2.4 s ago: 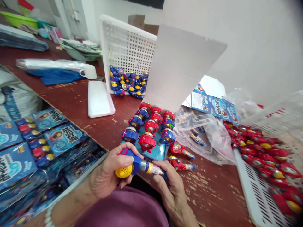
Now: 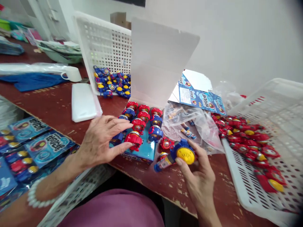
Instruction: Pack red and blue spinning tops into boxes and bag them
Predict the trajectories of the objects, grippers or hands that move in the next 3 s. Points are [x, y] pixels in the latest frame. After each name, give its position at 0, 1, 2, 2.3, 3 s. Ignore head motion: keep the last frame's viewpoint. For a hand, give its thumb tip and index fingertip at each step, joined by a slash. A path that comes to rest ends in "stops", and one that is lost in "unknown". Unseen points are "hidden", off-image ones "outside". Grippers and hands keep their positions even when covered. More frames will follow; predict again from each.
blue and yellow spinning top: [183, 153] [169, 189] [151, 144] stops
left hand: [133, 145]/[135, 128] [154, 201]/[163, 206] [113, 124]/[122, 118] [112, 87]/[114, 84] [124, 107]/[129, 91]
right hand: [178, 157]/[189, 143] [171, 206]/[165, 169] [148, 151]/[153, 133] [189, 77]/[189, 81] [161, 119]/[163, 107]

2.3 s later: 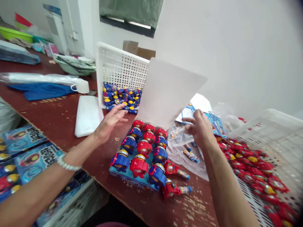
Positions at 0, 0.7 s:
left hand: [124, 111]/[125, 106] [135, 133]/[139, 115]
right hand: [197, 109]/[195, 109] [170, 148]/[172, 133]

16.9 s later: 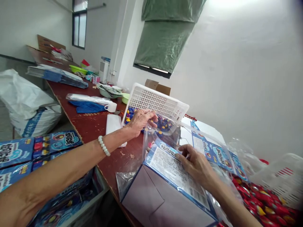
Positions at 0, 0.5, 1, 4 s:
blue cardboard display box: [170, 188] [164, 182] [164, 182] [176, 189]
clear plastic packaging bag: [166, 165] [160, 166] [160, 159] [166, 168]
left hand: [158, 112]/[156, 119] [159, 119]/[160, 120] [159, 116]/[160, 119] [153, 113]/[155, 117]
right hand: [179, 152]/[180, 153] [154, 121]/[150, 119] [162, 110]/[159, 110] [167, 181]/[167, 168]

